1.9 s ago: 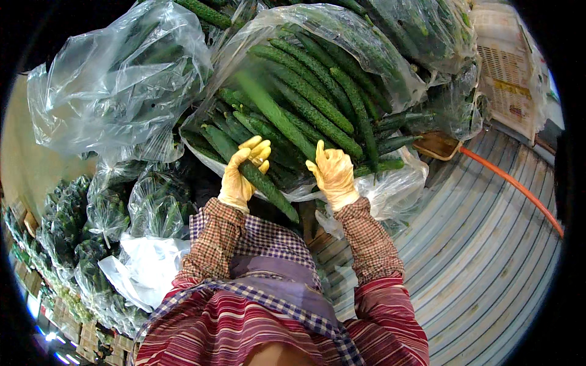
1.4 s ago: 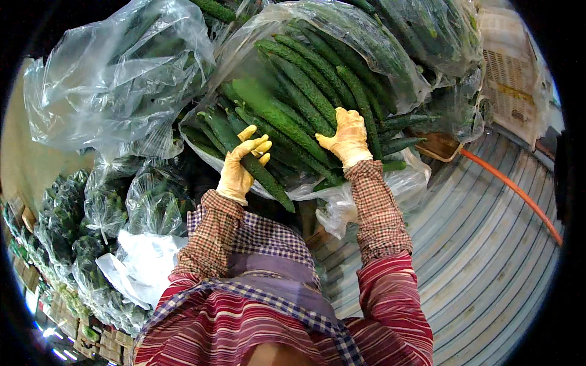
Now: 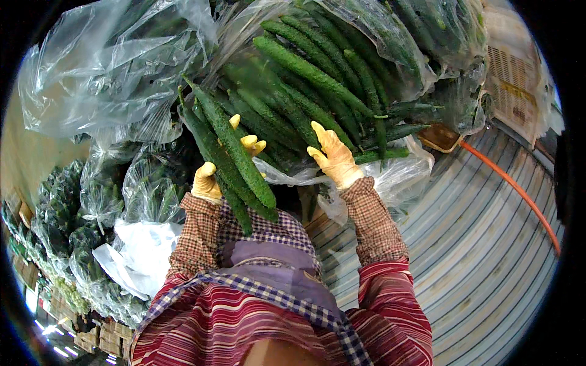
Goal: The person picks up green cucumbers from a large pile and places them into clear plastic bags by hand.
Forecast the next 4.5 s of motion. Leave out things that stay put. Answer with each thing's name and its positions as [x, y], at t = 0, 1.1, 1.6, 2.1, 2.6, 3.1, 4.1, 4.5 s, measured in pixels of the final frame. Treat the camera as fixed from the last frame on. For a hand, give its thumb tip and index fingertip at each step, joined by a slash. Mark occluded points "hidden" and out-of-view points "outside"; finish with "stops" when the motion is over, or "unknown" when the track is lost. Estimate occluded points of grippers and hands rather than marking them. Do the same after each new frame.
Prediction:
clear plastic bag with handles: [119, 71] [119, 71] [119, 71] [119, 71] [119, 71] [121, 87] [81, 117] [108, 81]
bunch of green cucumbers: [231, 156] [292, 126] [65, 51] hidden hidden hidden [62, 136] [46, 128]
left hand: [212, 165]/[237, 119] [329, 171]/[240, 92] [211, 179]/[136, 53] [109, 24]/[120, 19] unknown
right hand: [307, 150]/[312, 120] [303, 147]/[275, 96] [252, 112]/[197, 89] [318, 111]/[189, 85] [452, 121]/[120, 46] [29, 147]/[48, 186] [133, 62]/[117, 66] outside

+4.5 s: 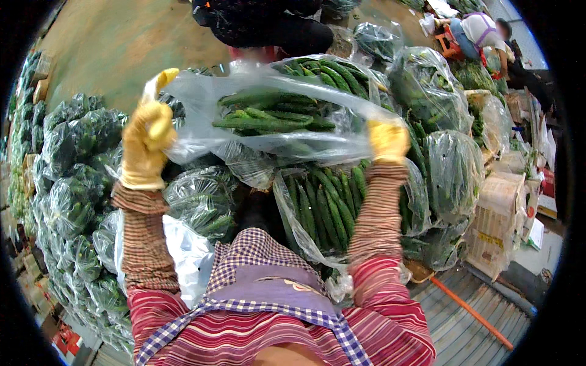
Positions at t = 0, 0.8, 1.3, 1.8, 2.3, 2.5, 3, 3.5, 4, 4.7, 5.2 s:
clear plastic bag with handles: [270, 117] [281, 139] [282, 158] [282, 158] [282, 158] [282, 158] [282, 158] [282, 158] [282, 158] [282, 158] [279, 133]
bunch of green cucumbers: hidden [352, 220] [372, 227] [330, 248] [331, 242] [334, 242] [326, 237] [316, 234] [363, 239] [331, 231] [306, 138]
left hand: [158, 97]/[166, 77] [197, 125]/[199, 115] [229, 160]/[218, 136] [304, 236]/[309, 238] [301, 230]/[312, 221] [304, 232]/[315, 222] [296, 229]/[304, 219] [292, 228]/[297, 217] [317, 233]/[319, 224] [206, 172]/[186, 164] [164, 109]/[183, 98]
right hand: [388, 116]/[379, 110] [346, 236]/[356, 223] [367, 228]/[356, 226] [323, 232]/[338, 219] [353, 247]/[340, 240] [351, 250]/[344, 238] [321, 228]/[325, 218] [316, 233]/[337, 210] [365, 249]/[338, 233] [318, 225]/[276, 199] [340, 130]/[341, 124]

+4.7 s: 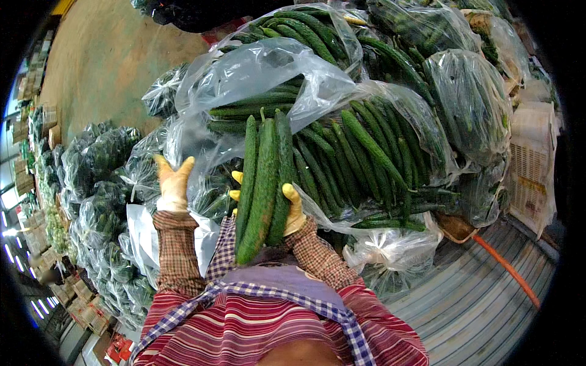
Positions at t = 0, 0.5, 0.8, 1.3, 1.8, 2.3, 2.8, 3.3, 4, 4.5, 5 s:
clear plastic bag with handles: [256, 96] [240, 94] [241, 99] [242, 89] [248, 86] [251, 89] [250, 88] [268, 91] [283, 111] stops
bunch of green cucumbers: [264, 183] [229, 86] [229, 86] [229, 86] hidden hidden hidden hidden hidden hidden hidden
single green cucumber: hidden hidden hidden hidden [229, 79] [277, 116] [280, 118] [266, 104] [438, 293] [414, 256] [436, 255]
left hand: [186, 154]/[166, 151] [116, 109]/[136, 95] [135, 123]/[158, 113] [118, 92]/[138, 82] [141, 146]/[171, 117] [169, 153]/[195, 130] [163, 145]/[192, 127] [173, 131]/[186, 110] [438, 213]/[437, 192] [359, 197]/[356, 188] [333, 144]/[327, 120]
right hand: [295, 184]/[252, 164] [315, 75]/[316, 69] [342, 86]/[335, 85] [383, 37]/[366, 30] [340, 8]/outside [291, 91]/[295, 83] [301, 106]/[309, 86] [323, 110]/[331, 109] [401, 255]/[365, 242] [390, 257]/[393, 258] [402, 203]/[410, 196]

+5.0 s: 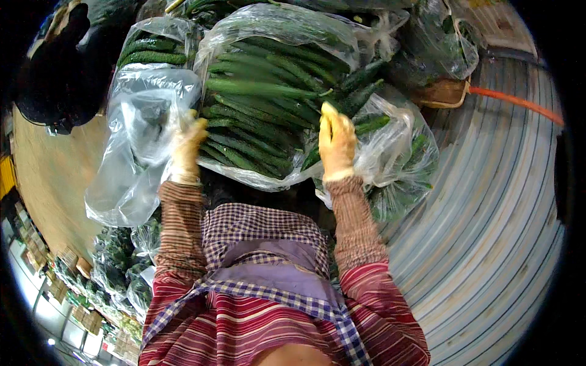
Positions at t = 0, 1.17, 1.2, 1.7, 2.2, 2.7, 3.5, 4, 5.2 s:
bunch of green cucumbers: hidden hidden hidden [274, 50] [252, 74] [230, 152] [234, 136] [226, 159] [235, 166]
left hand: [204, 127]/[191, 111] [228, 139]/[229, 141] [230, 141]/[229, 141] [234, 151]/[229, 145] [246, 148]/[256, 135] [243, 132]/[252, 111] [235, 131]/[257, 110] [229, 141]/[269, 115] [251, 160]/[274, 139]
right hand: [325, 119]/[327, 106] [294, 79]/[293, 60] [299, 68]/[299, 50] [311, 70]/[317, 44] [298, 104]/[300, 73] [292, 94]/[307, 79] [291, 139]/[299, 122] [287, 88]/[288, 62] [292, 160]/[294, 117]

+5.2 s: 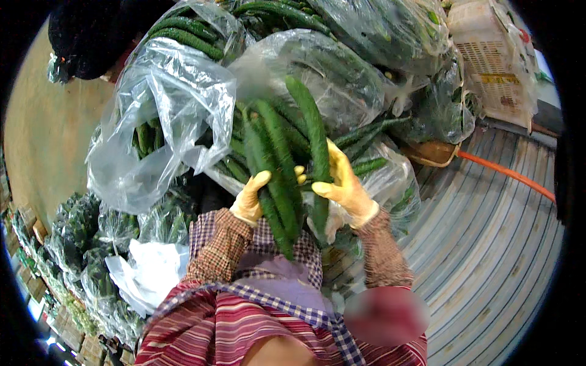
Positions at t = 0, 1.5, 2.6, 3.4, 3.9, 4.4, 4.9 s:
clear plastic bag with handles: [165, 124] [156, 132] [142, 118] [139, 128] [151, 115] [150, 109] [156, 123]
bunch of green cucumbers: [279, 174] [82, 193] [123, 110] [98, 140] [97, 132] [97, 132] hidden
left hand: [274, 173]/[295, 161] [124, 235]/[130, 216] [114, 203]/[128, 209] [93, 215]/[99, 195] [61, 205]/[66, 190] [41, 173]/[47, 169] [52, 179]/[58, 167]
right hand: [316, 184]/[320, 146] [184, 124]/[158, 153] [180, 88]/[177, 53] [165, 120]/[170, 95] [250, 40]/[249, 40] [242, 10]/[244, 16] [314, 42]/[312, 42]

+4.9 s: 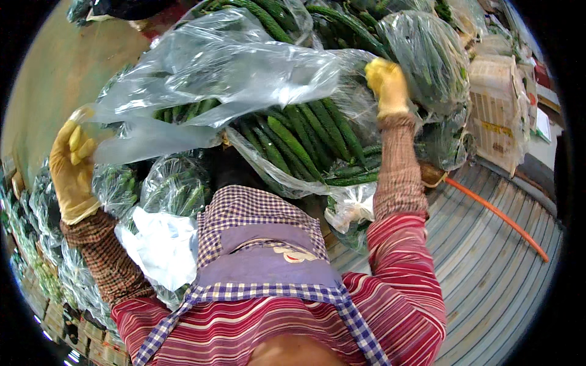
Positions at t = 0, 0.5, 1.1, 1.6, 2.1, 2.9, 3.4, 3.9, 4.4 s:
clear plastic bag with handles: [215, 91] [207, 97] [194, 103] [177, 97] [187, 92] [219, 71] [217, 76] [213, 81] [221, 83]
large clear sack of cucumbers: [311, 133] [311, 133] [311, 133] [311, 133] [311, 133] [326, 119] [338, 120] [331, 116] [331, 116]
pair of green cucumbers: hidden [319, 109] [221, 189] [189, 118] [210, 63] stops
single green cucumber: hidden hidden hidden hidden hidden hidden [339, 143] [317, 145] [319, 139]
left hand: [70, 125]/[81, 111] [79, 165]/[81, 158] [122, 185]/[121, 145] [110, 202]/[107, 160] [87, 177]/[86, 142] [91, 146]/[89, 126] [96, 136]/[95, 122] [84, 158]/[95, 143] [320, 149]/[315, 130]
right hand: [375, 68]/[372, 66] [324, 150]/[339, 110] [254, 213]/[223, 205] [193, 94]/[177, 103] [262, 38]/[275, 24] [381, 94]/[381, 90] [398, 69]/[398, 70] [329, 134]/[327, 128] [330, 140]/[336, 118]

